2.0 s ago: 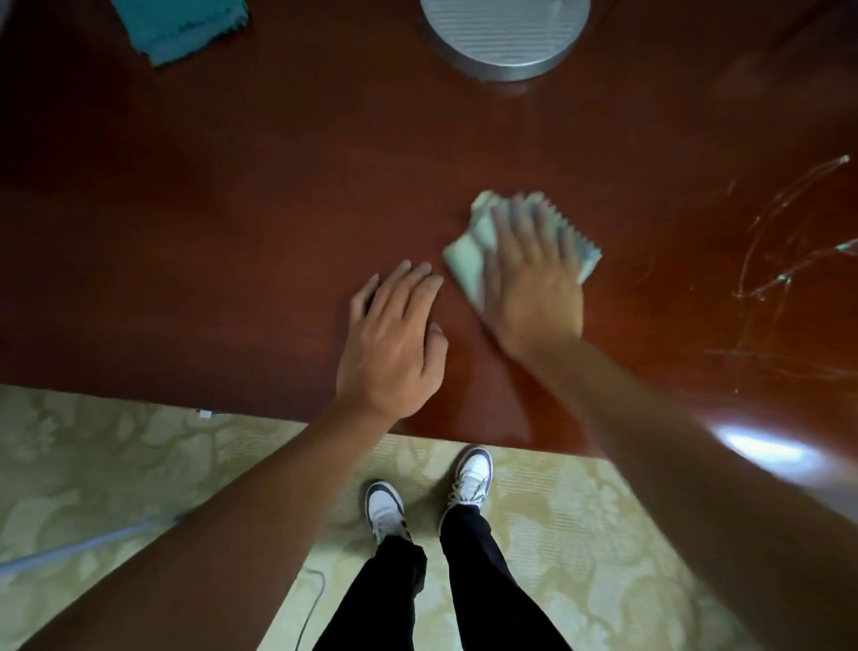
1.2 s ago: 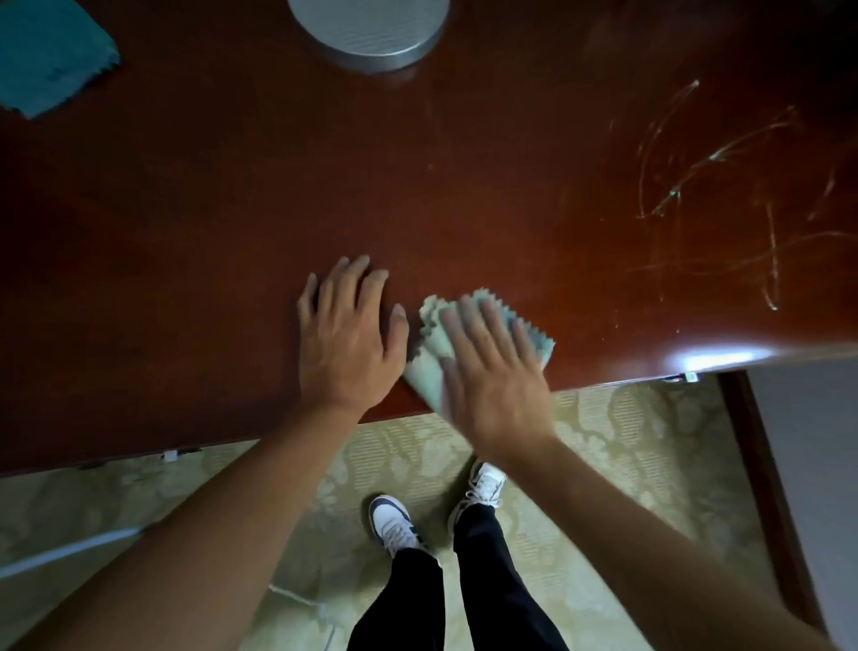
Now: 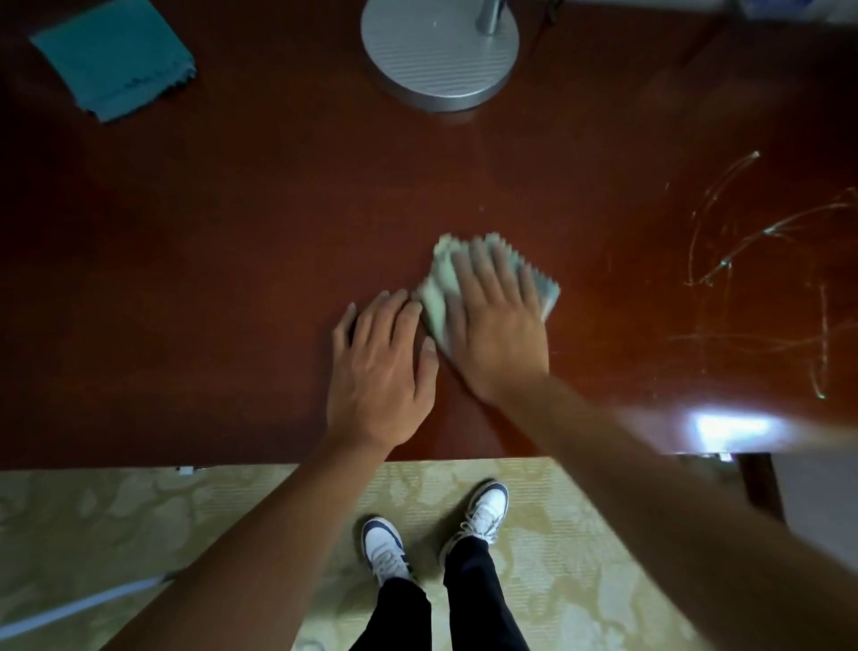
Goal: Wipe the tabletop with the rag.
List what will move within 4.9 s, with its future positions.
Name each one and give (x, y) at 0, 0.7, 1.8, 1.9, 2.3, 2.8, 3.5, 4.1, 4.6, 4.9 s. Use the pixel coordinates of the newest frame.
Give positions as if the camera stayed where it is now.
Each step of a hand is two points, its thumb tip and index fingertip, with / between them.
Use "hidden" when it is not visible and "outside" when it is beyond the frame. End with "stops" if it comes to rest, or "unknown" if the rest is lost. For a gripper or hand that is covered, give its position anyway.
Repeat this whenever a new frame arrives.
pale green and pink rag: (483, 290) (570, 202) (502, 394) (504, 400) (501, 392) (624, 379) (758, 351) (800, 366) (824, 374) (760, 377)
left hand: (423, 339)/(410, 306) (420, 338)/(413, 297) (432, 316)/(415, 276) (435, 320)/(419, 281) (439, 323)/(427, 284) (594, 320)/(592, 288) (703, 311)/(684, 276) (699, 315)/(684, 279) stops
right hand: (458, 298)/(465, 259) (553, 182)/(572, 153) (477, 402)/(480, 349) (480, 410)/(481, 356) (479, 397)/(484, 346) (597, 385)/(589, 331) (727, 358)/(728, 310) (780, 368)/(778, 325) (806, 370)/(813, 334) (735, 380)/(734, 335)

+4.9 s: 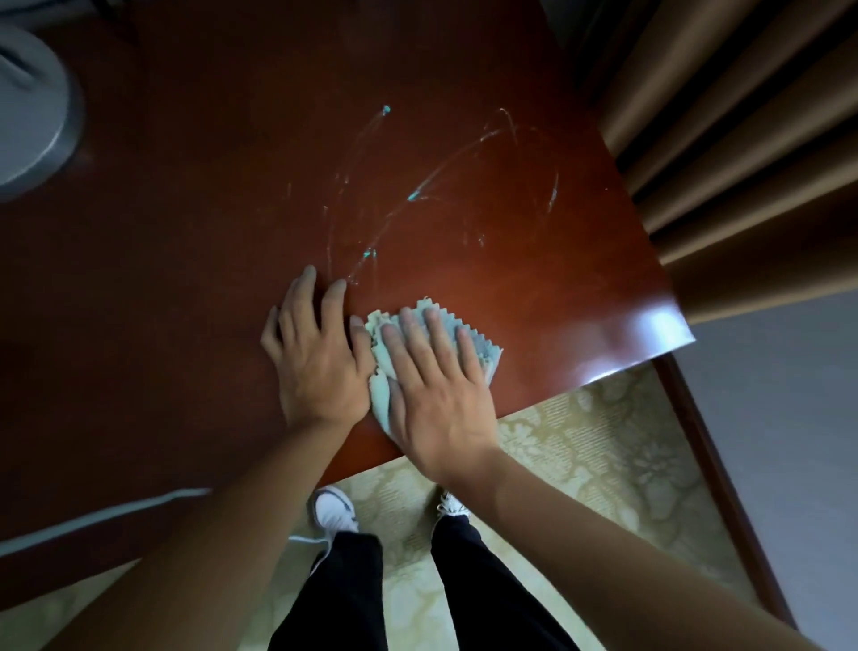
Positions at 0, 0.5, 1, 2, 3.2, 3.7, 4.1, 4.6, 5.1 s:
pale green and pink rag: (429, 362) (362, 362) (311, 267) (290, 253) (445, 286) (390, 117) (366, 165) (415, 198) (444, 207)
left hand: (347, 320)/(333, 286) (294, 340)/(300, 285) (226, 226)/(216, 198) (235, 229)/(249, 197) (401, 214)/(401, 185) (268, 182)/(254, 157) (271, 186)/(254, 160) (365, 195)/(362, 166) (382, 207)/(368, 183)
right hand: (396, 378)/(398, 325) (332, 390)/(320, 336) (283, 278)/(287, 227) (228, 297)/(239, 218) (418, 297)/(423, 250) (363, 116)/(377, 86) (344, 168)/(349, 133) (386, 218)/(386, 169) (427, 214)/(418, 172)

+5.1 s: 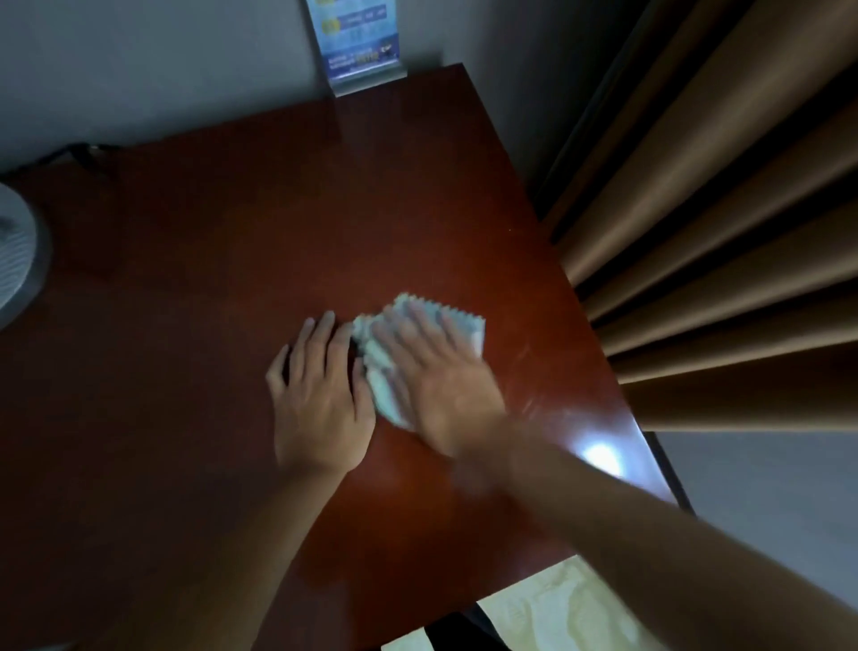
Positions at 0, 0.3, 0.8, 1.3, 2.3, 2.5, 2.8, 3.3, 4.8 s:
pale green and pink rag: (416, 356) (528, 294) (417, 235) (401, 214) (158, 514) (146, 339) (39, 625) (4, 529) (626, 446)
left hand: (352, 360)/(340, 329) (354, 359)/(337, 326) (354, 358)/(338, 329) (364, 361)/(344, 332) outside outside outside outside (561, 444)/(561, 406)
right hand: (398, 365)/(390, 317) (502, 297)/(512, 259) (392, 239)/(397, 201) (374, 218)/(380, 186) (137, 553)/(111, 506) (107, 361)/(125, 309) outside outside (605, 437)/(628, 394)

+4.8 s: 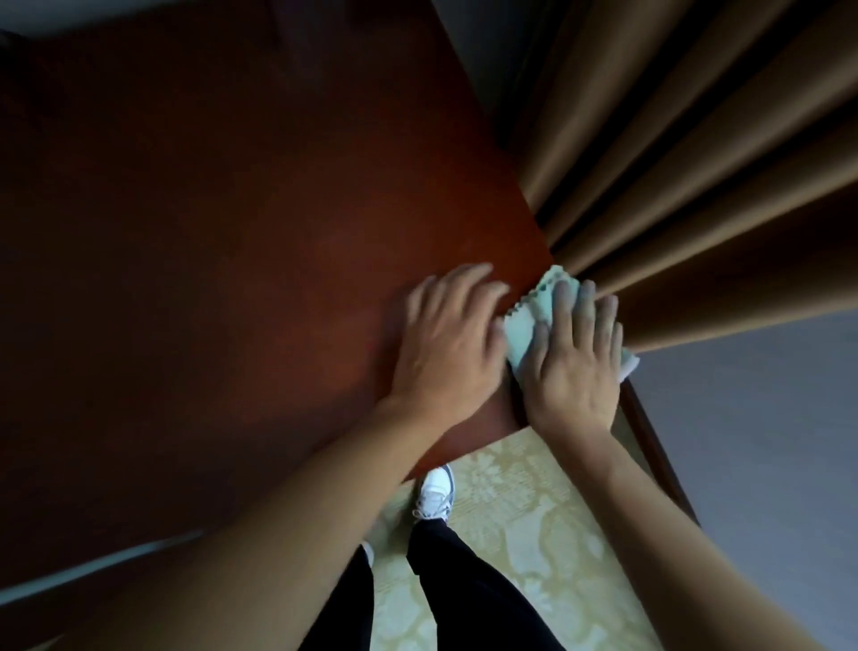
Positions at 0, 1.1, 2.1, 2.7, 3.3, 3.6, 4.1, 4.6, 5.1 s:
pale green and pink rag: (564, 334) (384, 286) (278, 263) (334, 238) (294, 363) (465, 206) (556, 350) (401, 359) outside
left hand: (496, 325)/(497, 292) (190, 321)/(170, 286) (192, 324)/(172, 289) (194, 322)/(176, 289) (192, 329)/(175, 290) (203, 324)/(174, 287) (205, 327)/(174, 288) (189, 455)/(181, 405) outside
right hand: (543, 326)/(568, 286) (347, 292)/(350, 245) (245, 274)/(228, 230) (294, 242)/(289, 200) (240, 389)/(222, 338) (428, 201)/(444, 164) (519, 355)/(527, 307) (349, 379)/(366, 325) outside

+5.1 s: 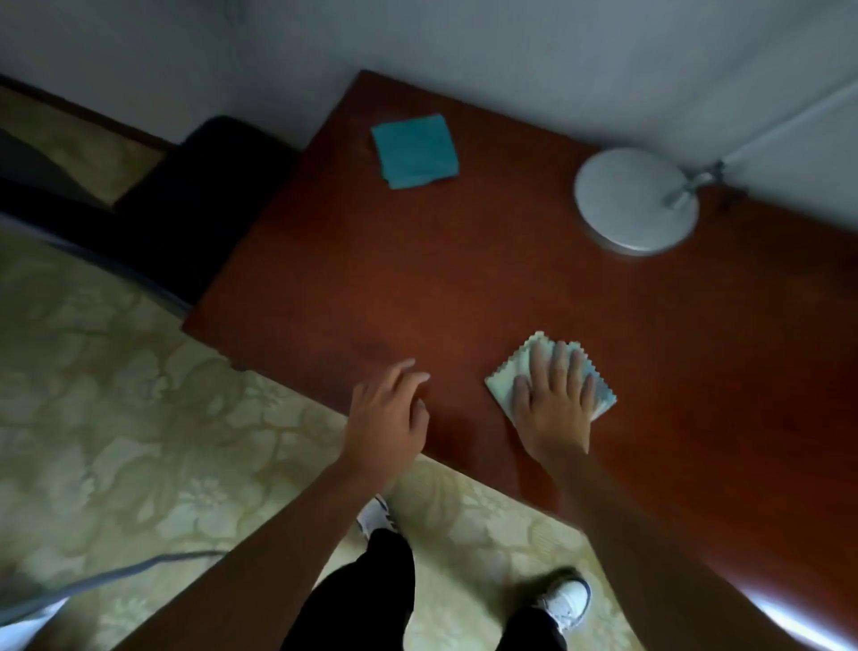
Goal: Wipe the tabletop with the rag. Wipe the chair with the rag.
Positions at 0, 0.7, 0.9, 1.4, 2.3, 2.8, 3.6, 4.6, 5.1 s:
pale green and pink rag: (547, 384) (384, 308) stops
teal rag: (416, 150) (416, 150) (423, 149) (344, 212) outside outside outside outside outside
left hand: (418, 404)/(425, 379) (321, 257)/(332, 244) (306, 227)/(320, 219) (254, 235)/(263, 219) outside outside outside outside outside
right hand: (524, 377)/(542, 344) (379, 238)/(382, 236) (389, 176)/(403, 161) (327, 220)/(329, 213) outside outside outside outside outside

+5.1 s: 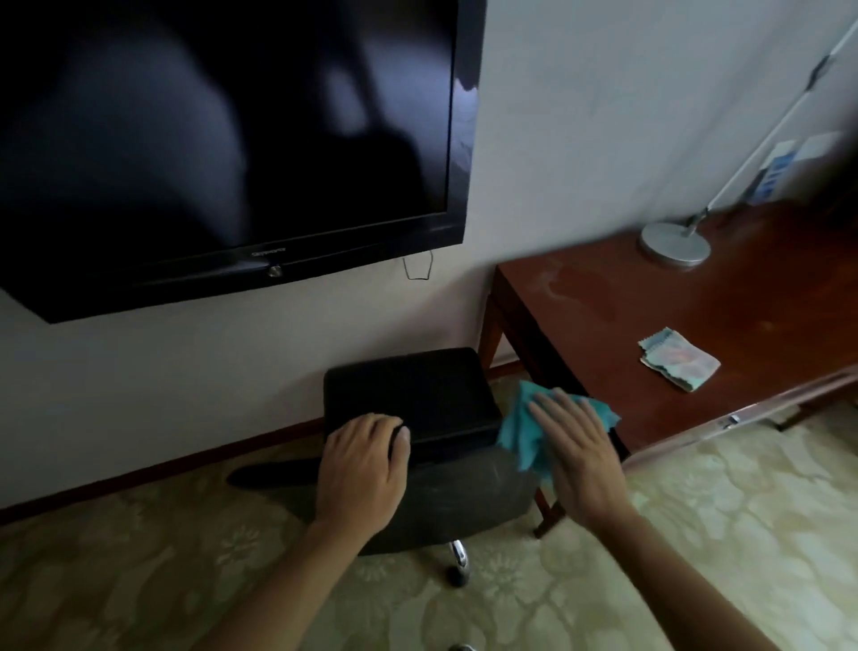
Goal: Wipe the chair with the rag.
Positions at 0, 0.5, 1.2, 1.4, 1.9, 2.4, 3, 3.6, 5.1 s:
teal rag: (551, 424) (574, 427) (321, 494) (293, 500) (354, 488) (482, 468) (477, 465) (551, 450) (458, 481)
left hand: (402, 429)/(401, 428) (401, 431)/(404, 443) (226, 470)/(248, 456) (222, 468)/(248, 455) (260, 506)/(246, 476) (317, 500)/(259, 487) (404, 501)/(411, 478) (450, 506)/(461, 470) (434, 522)/(437, 509)
right hand: (543, 441)/(531, 396) (550, 437)/(587, 420) (292, 515)/(327, 476) (266, 535)/(279, 489) (352, 527)/(350, 484) (471, 487)/(487, 454) (472, 473)/(480, 458) (532, 460)/(559, 442) (436, 485)/(440, 466)

